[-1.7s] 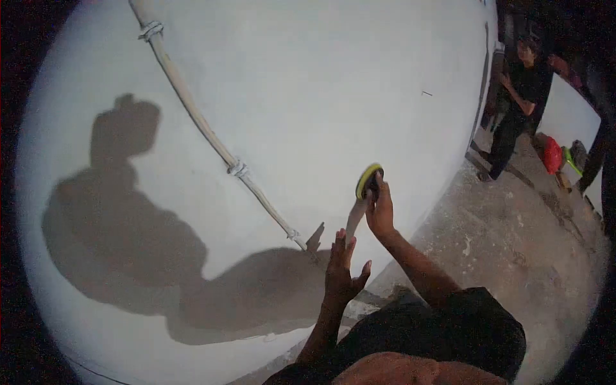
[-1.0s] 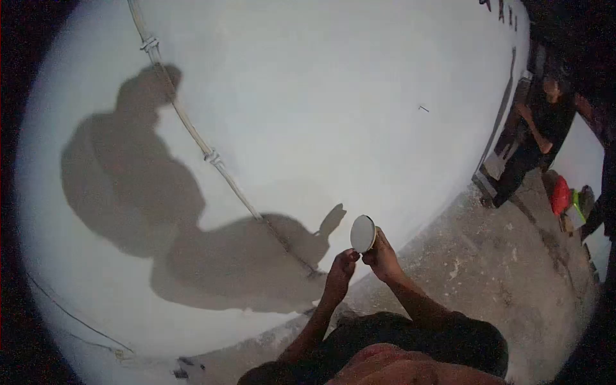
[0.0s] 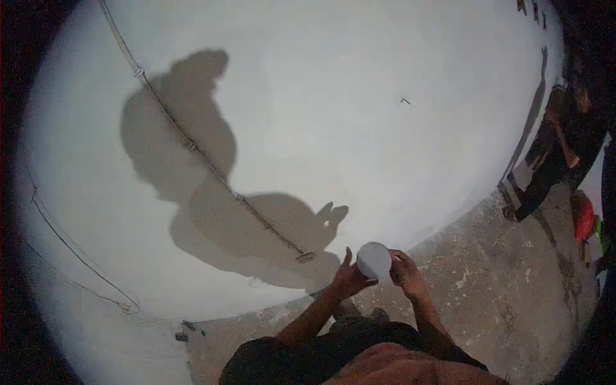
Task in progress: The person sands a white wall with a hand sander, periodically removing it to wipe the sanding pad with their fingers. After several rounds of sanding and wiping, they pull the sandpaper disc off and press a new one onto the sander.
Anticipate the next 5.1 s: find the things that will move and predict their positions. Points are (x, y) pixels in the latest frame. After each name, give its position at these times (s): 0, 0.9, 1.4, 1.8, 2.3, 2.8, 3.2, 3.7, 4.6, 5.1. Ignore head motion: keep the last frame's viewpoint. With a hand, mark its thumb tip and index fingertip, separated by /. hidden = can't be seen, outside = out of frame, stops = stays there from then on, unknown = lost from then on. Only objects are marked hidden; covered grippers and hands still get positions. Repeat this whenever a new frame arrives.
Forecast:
round yellow and black hand sander: (373, 261) (220, 134) (195, 118) (242, 149) (294, 145) (332, 171) (347, 103) (377, 81) (373, 102) (375, 132)
left hand: (346, 249)/(375, 258) (246, 149)/(223, 134) (229, 127)/(199, 111) (273, 160)/(250, 140) (317, 167)/(310, 141) (347, 192)/(347, 170) (365, 128)/(361, 102) (392, 110)/(395, 87) (374, 117)/(380, 105) (371, 153)/(385, 142)
right hand: (389, 263)/(385, 253) (393, 255)/(386, 264) (398, 253)/(393, 258) (368, 231)/(380, 201) (349, 201)/(368, 168) (381, 197)/(399, 174) (398, 200)/(413, 182) (412, 205)/(425, 187) (417, 201)/(432, 185) (419, 204)/(432, 189)

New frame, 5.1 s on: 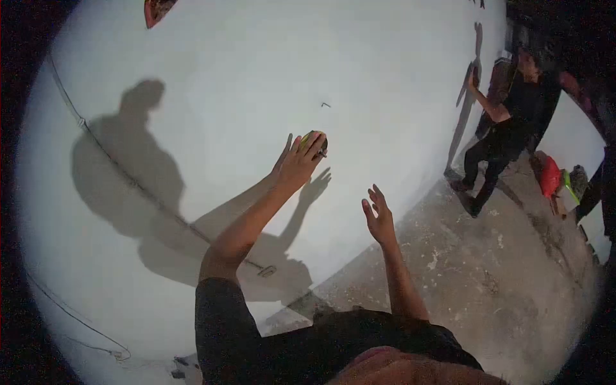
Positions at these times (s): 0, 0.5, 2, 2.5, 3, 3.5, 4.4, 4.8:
round yellow and black hand sander: (314, 144) (324, 219) (280, 118) (321, 129) (327, 129) (340, 135) (353, 139) (340, 146)
left hand: (313, 164)/(324, 151) (331, 236)/(329, 217) (277, 255)/(279, 242) (278, 255)/(279, 241) (252, 250)/(248, 236) (250, 252)/(241, 234) (251, 252)/(244, 237) (250, 247)/(246, 232)
right hand: (364, 201)/(375, 185) (323, 235)/(324, 221) (285, 122)/(299, 120) (318, 135)/(329, 134) (333, 128)/(343, 129) (343, 139)/(352, 135) (352, 139)/(360, 140) (338, 153)/(347, 149)

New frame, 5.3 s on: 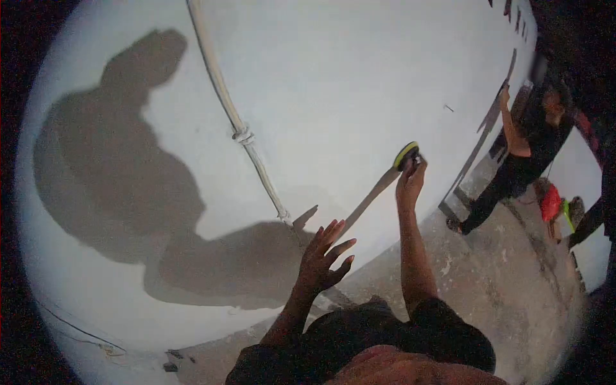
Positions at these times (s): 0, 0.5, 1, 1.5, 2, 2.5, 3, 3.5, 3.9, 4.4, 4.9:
round yellow and black hand sander: (407, 156) (407, 148) (395, 142) (400, 123) (443, 94) (441, 98) (421, 116) (430, 106) (428, 100) (400, 155) (415, 142)
left hand: (352, 258)/(355, 241) (344, 263)/(346, 247) (345, 265)/(344, 248) (345, 264)/(349, 248) (341, 269)/(345, 252) (345, 267)/(346, 251) (348, 266)/(349, 250) (345, 264)/(349, 249) (351, 262)/(354, 246) (350, 264)/(353, 248) (341, 262)/(342, 246)
right hand: (406, 160)/(413, 153) (401, 155)/(410, 147) (396, 151)/(405, 143) (404, 128)/(414, 117) (443, 93)/(449, 94) (443, 99)/(449, 96) (427, 118)/(434, 112) (429, 112)/(436, 106) (434, 106)/(441, 98) (403, 164)/(411, 152) (421, 142)/(426, 138)

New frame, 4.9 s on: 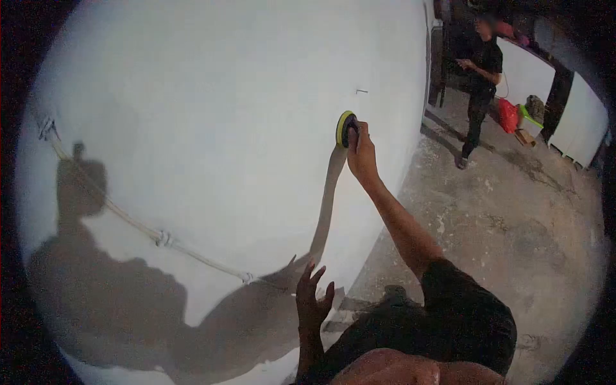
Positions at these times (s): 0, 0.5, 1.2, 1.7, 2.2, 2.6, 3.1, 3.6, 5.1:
round yellow and black hand sander: (346, 129) (360, 108) (332, 217) (401, 305) (423, 327) (405, 323) (360, 315) (357, 307) (331, 307)
left hand: (332, 284)/(324, 269) (342, 275)/(338, 257) (359, 293)/(352, 276) (414, 333)/(392, 307) (439, 341)/(422, 313) (418, 340)/(405, 310) (375, 332)/(349, 301) (348, 322)/(362, 302) (332, 317)/(328, 290)
right hand: (353, 125)/(357, 119) (361, 110)/(371, 105) (337, 217)/(339, 214) (412, 297)/(399, 296) (434, 310)/(419, 310) (410, 303)/(408, 321) (365, 296)/(364, 312) (358, 311)/(351, 300) (337, 298)/(345, 298)

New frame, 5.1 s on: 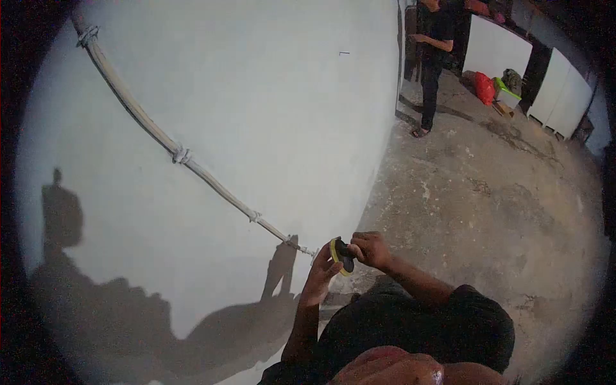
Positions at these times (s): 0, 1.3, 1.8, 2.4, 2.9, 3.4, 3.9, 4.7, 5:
round yellow and black hand sander: (342, 256) (335, 226) (339, 164) (320, 132) (326, 107) (339, 94) (345, 75) (336, 84) (340, 95)
left hand: (344, 264)/(336, 239) (354, 245)/(319, 208) (351, 223)/(315, 185) (336, 210)/(318, 191) (352, 197)/(340, 178) (342, 188)/(336, 174) (336, 185)/(328, 172) (322, 185)/(317, 177) (338, 184)/(332, 173)
right hand: (347, 244)/(353, 245) (358, 224)/(339, 208) (356, 162)/(350, 160) (317, 152)/(332, 125) (320, 129)/(338, 99) (327, 119)/(351, 87) (331, 94)/(355, 72) (324, 95)/(345, 76) (327, 109)/(348, 87)

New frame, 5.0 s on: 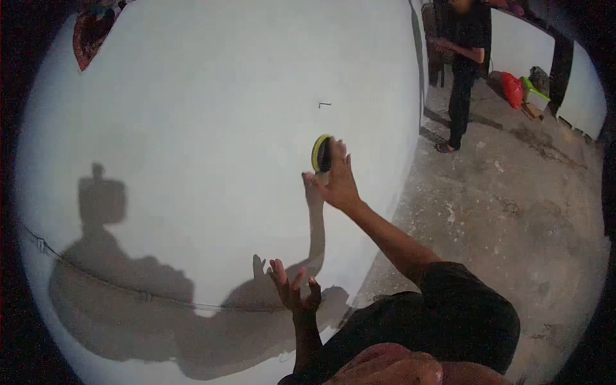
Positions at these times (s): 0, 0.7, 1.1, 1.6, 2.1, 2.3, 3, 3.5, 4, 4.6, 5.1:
round yellow and black hand sander: (323, 154) (329, 148) (324, 147) (325, 131) (325, 129) (309, 161) (318, 148) (321, 138) (309, 151) (306, 176) (316, 182)
left hand: (310, 277)/(302, 268) (300, 279)/(291, 270) (294, 287)/(284, 278) (295, 283)/(284, 273) (300, 278)/(281, 265) (299, 270)/(268, 262) (317, 277)/(281, 266) (317, 275)/(293, 263) (315, 280)/(298, 269) (314, 288)/(296, 277) (308, 281)/(297, 274)
right hand: (307, 175)/(336, 140) (316, 165)/(337, 136) (311, 161)/(334, 130) (311, 140)/(336, 119) (310, 136)/(335, 117) (299, 174)/(321, 142) (307, 160)/(330, 133) (305, 150)/(330, 122) (295, 170)/(318, 135) (314, 188)/(307, 166) (318, 192)/(323, 181)

